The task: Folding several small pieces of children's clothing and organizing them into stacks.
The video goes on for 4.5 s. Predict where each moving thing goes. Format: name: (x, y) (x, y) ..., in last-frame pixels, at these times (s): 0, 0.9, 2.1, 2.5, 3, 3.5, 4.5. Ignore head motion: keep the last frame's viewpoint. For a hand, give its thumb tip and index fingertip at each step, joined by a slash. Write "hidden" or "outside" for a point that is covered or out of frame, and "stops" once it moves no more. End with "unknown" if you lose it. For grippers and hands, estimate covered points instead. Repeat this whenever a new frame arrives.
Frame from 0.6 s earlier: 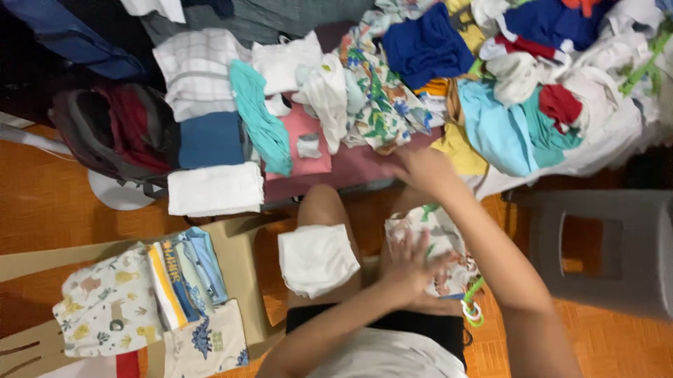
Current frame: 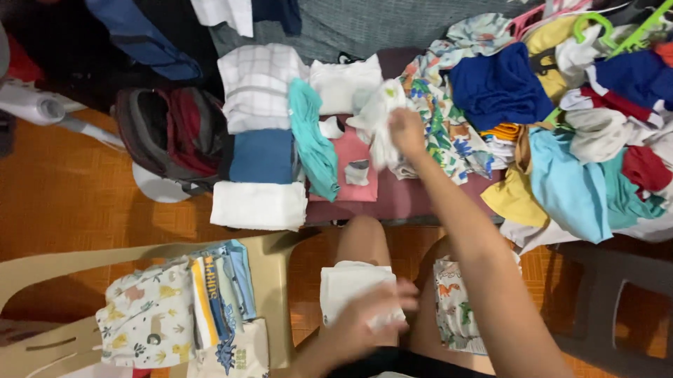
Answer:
folded white clothes stack: (355, 289) (355, 289) (355, 289) (355, 289) (355, 283) (357, 285) (367, 250)
folded dinosaur-print clothes stack: (461, 305) (461, 305) (461, 305) (461, 305) (461, 305) (471, 285) (470, 282)
cream white small garment: (383, 124) (339, 106) stops
pale blue garment with coral print: (473, 37) (473, 37) (432, 35) (414, 43) stops
green, blue and orange patterned garment: (447, 126) (447, 126) (447, 126) (420, 138) (434, 89) (435, 101) (435, 101)
left hand: (403, 328)/(409, 303) (335, 242)/(341, 235) (380, 293)/(370, 251) (381, 295)/(370, 254) (354, 275)/(316, 232) (339, 277)/(326, 265) (343, 246)/(356, 229)
right hand: (392, 120)/(393, 115) (372, 79)/(375, 76) (423, 36)/(412, 35) (421, 150)/(437, 146) (465, 81)/(467, 77) (474, 287)/(501, 254) (500, 295)/(479, 278)

